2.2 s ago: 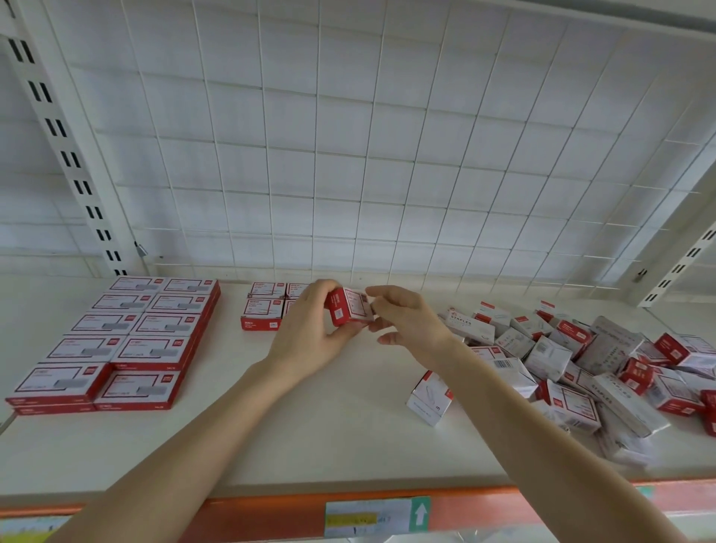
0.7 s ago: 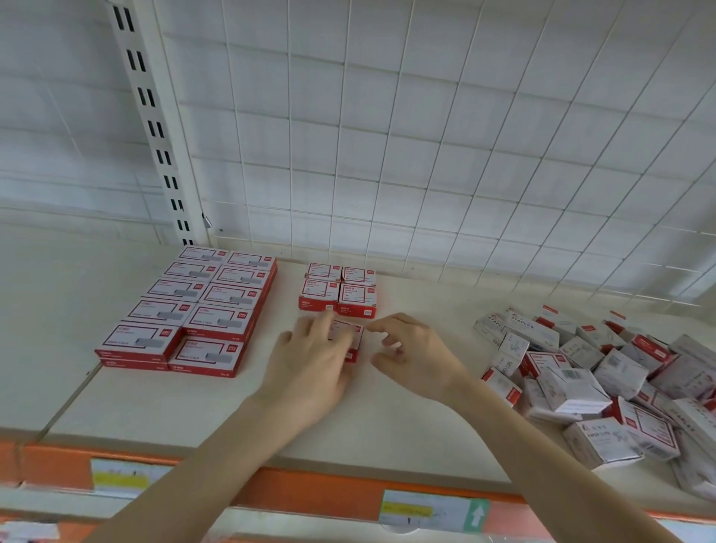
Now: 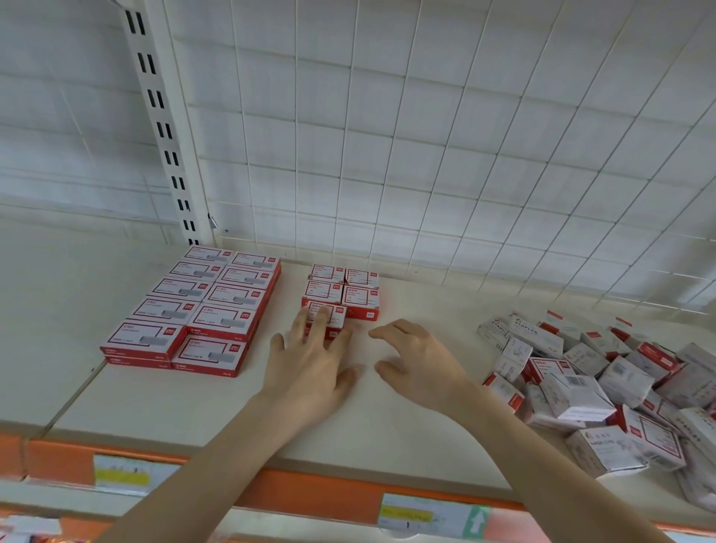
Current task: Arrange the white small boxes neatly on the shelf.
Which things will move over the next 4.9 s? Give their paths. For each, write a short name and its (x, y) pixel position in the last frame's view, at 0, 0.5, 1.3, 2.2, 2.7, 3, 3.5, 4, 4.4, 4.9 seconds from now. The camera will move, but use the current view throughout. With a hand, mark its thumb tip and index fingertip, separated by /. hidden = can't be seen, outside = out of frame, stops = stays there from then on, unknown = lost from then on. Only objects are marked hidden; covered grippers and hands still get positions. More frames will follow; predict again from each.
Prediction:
small white box: (577, 396) (577, 396) (577, 396) (577, 399) (625, 351) (636, 346) (643, 348) (650, 348) stops
small white box: (606, 450) (606, 450) (606, 450) (606, 450) (606, 450) (606, 450) (626, 458) (582, 444) (580, 451) (607, 432)
small white box with red patch: (503, 393) (503, 393) (503, 393) (503, 393) (494, 393) (489, 393) (480, 394) (444, 380) stops
left hand: (360, 358)/(352, 312) (359, 363)/(343, 311) (391, 393)/(383, 343) (528, 406)/(527, 327) (561, 398)/(528, 385) (583, 415)/(544, 403) (636, 473)/(609, 419) (576, 464)/(537, 437) (532, 419)/(567, 399) (528, 420)/(567, 404)
right hand: (378, 357)/(366, 326) (376, 358)/(365, 329) (440, 376)/(434, 348) (577, 398)/(568, 361) (626, 352)/(629, 322) (636, 350)/(639, 322) (640, 374)/(635, 354) (596, 419)/(572, 403) (576, 457)/(554, 404) (622, 440)/(600, 403)

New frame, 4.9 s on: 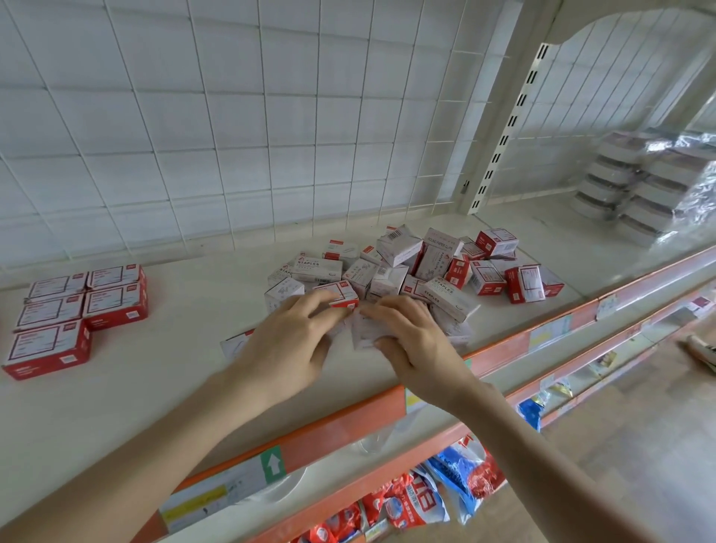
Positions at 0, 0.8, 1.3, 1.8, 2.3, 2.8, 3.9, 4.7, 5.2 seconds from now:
small red and white staple box: (339, 296) (339, 296) (346, 302) (354, 309) (345, 332) (347, 342) (95, 404) (70, 415) (70, 415)
small red and white staple box: (409, 314) (409, 314) (394, 314) (396, 315) (396, 323) (397, 323) (160, 402) (172, 393) (172, 393)
small white box: (369, 328) (423, 257) (429, 263) stops
small white box with red patch: (237, 345) (237, 345) (237, 345) (237, 345) (237, 345) (237, 345) hidden (304, 337) (350, 325)
small white box with barcode: (284, 293) (284, 293) (284, 293) (284, 293) (284, 293) (284, 293) (284, 293) (314, 306) (348, 310)
left hand: (316, 347)/(341, 318) (361, 258)/(362, 230) (358, 311)/(348, 292) (360, 316)/(348, 290) (356, 337)/(346, 293) (358, 350)/(348, 301) (105, 424)/(93, 366) (301, 339)/(291, 317) (341, 328)/(341, 303)
right hand: (378, 329)/(363, 306) (426, 262)/(423, 240) (401, 302)/(394, 297) (398, 331)/(399, 323) (393, 327)/(379, 310) (389, 333)/(377, 298) (170, 377)/(181, 358) (319, 322)/(309, 312) (381, 330)/(361, 314)

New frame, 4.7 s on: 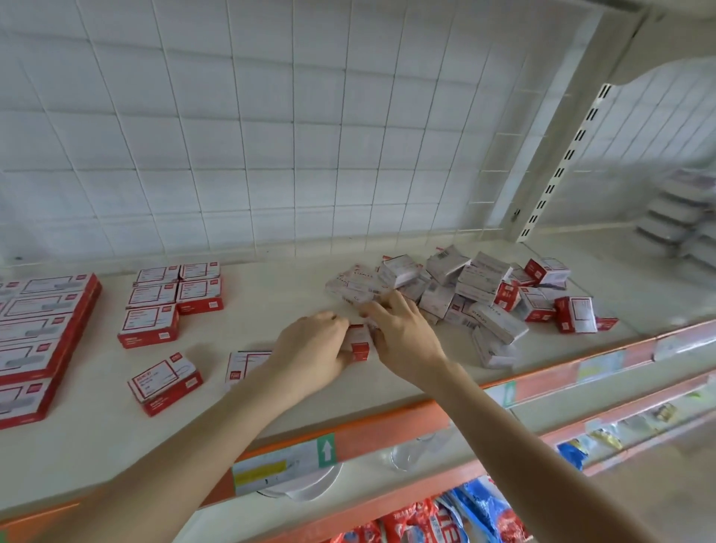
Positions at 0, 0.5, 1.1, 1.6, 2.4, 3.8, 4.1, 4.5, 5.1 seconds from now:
small red and white staple box: (164, 383) (164, 383) (164, 383) (183, 371) hidden (137, 386) (152, 374) (163, 354) (165, 349)
small red and white staple box: (248, 367) (248, 367) (248, 367) (230, 373) (176, 342) (172, 379) (206, 367) (211, 357) (203, 339)
small white box with red patch: (357, 341) (400, 335) (393, 334) stops
small white box with barcode: (369, 313) (399, 320) (434, 328) stops
left hand: (355, 342)/(347, 321) (392, 336)/(393, 313) (263, 348)/(265, 314) (185, 377)/(175, 331) (198, 343)/(198, 300) (130, 391)/(133, 346) (149, 377)/(151, 330) (159, 357)/(162, 320) (156, 352)/(155, 323)
right hand: (373, 328)/(362, 318) (428, 343)/(410, 326) (282, 356)/(265, 343) (233, 374)/(227, 337) (211, 309)/(208, 321) (189, 381)/(179, 349) (228, 363)/(215, 339) (234, 354)/(219, 333) (221, 334)/(208, 316)

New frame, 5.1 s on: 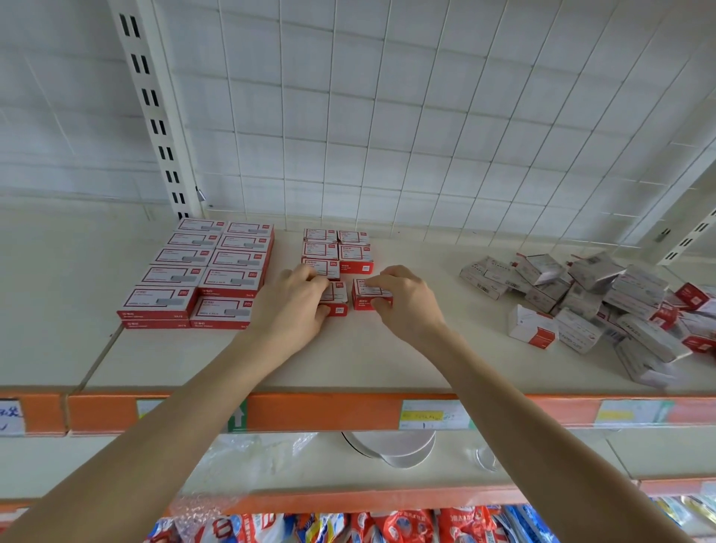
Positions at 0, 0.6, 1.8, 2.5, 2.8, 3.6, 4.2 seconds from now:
small red and white staple box: (371, 293) (358, 277) (351, 273) stops
left hand: (330, 297)/(327, 273) (326, 295)/(324, 274) (325, 295)/(312, 275) (325, 296)/(319, 271) stops
right hand: (378, 294)/(366, 277) (367, 280)/(357, 263) (358, 277)/(356, 265) (366, 279)/(366, 276) (367, 279)/(367, 277) (348, 291)/(351, 297) (340, 297)/(349, 306)

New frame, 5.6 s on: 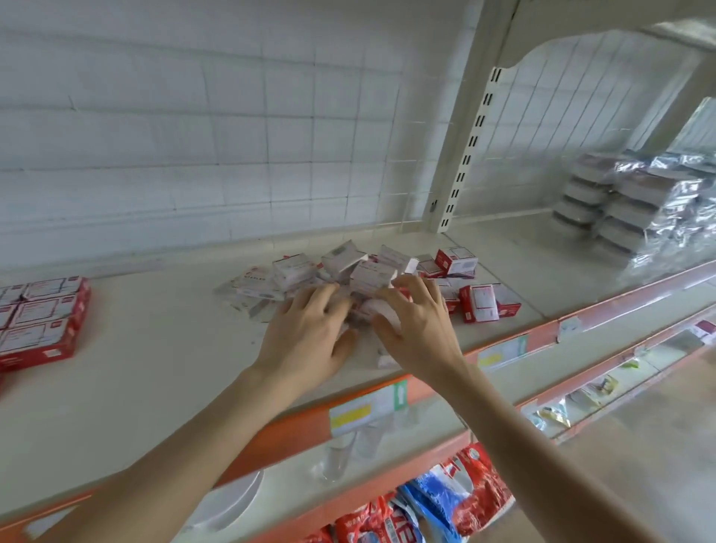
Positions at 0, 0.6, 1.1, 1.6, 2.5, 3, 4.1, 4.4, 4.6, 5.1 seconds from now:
small red and white staple box: (479, 302) (484, 299) (484, 309) (479, 322) hidden hidden (481, 324) (484, 326) (484, 327) (448, 292)
small red and white staple box: (507, 300) (507, 300) (507, 300) (497, 293) (499, 304) (498, 304) (500, 323) (499, 323) (498, 321) (472, 287)
left hand: (348, 336)/(338, 319) (436, 347)/(432, 318) (460, 323)/(459, 276) (461, 324)/(461, 299) (505, 323)/(487, 270) (500, 319)/(492, 280) (473, 331)/(466, 293) (464, 331)/(463, 301) (455, 333)/(455, 304) (435, 315)/(417, 270)
right hand: (376, 315)/(378, 306) (469, 316)/(467, 284) (470, 326)/(457, 286) (491, 295)/(491, 274) (501, 285)/(489, 292) (489, 299)/(472, 285) (494, 322)/(491, 296) (492, 322)/(492, 295) (492, 322)/(496, 289) (455, 298)/(460, 268)

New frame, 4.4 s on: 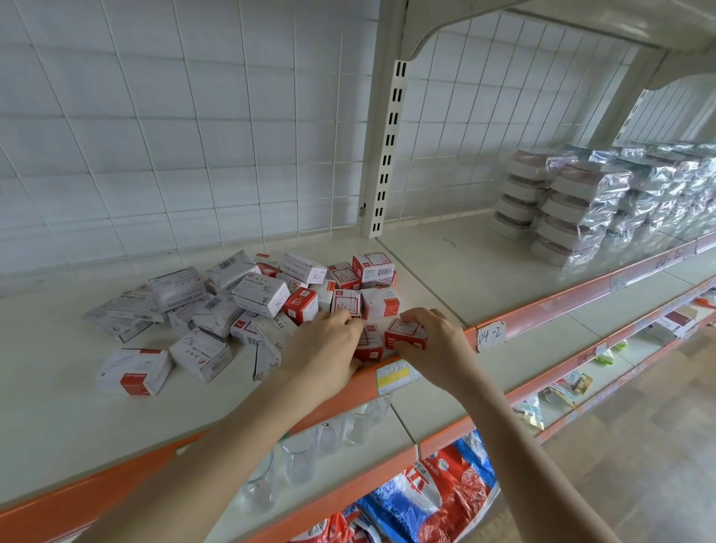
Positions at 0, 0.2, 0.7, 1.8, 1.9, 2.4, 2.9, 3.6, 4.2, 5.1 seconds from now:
small red and white staple box: (369, 341) (372, 342) (310, 306) outside outside outside outside outside outside outside
small red and white staple box: (406, 335) (407, 332) (359, 299) outside outside outside outside outside outside outside
left hand: (363, 346)/(366, 312) (354, 348)/(358, 316) (312, 332)/(295, 282) outside outside outside outside outside outside outside
right hand: (396, 334)/(399, 304) (398, 334)/(406, 297) (341, 311)/(349, 277) outside outside outside outside outside outside outside

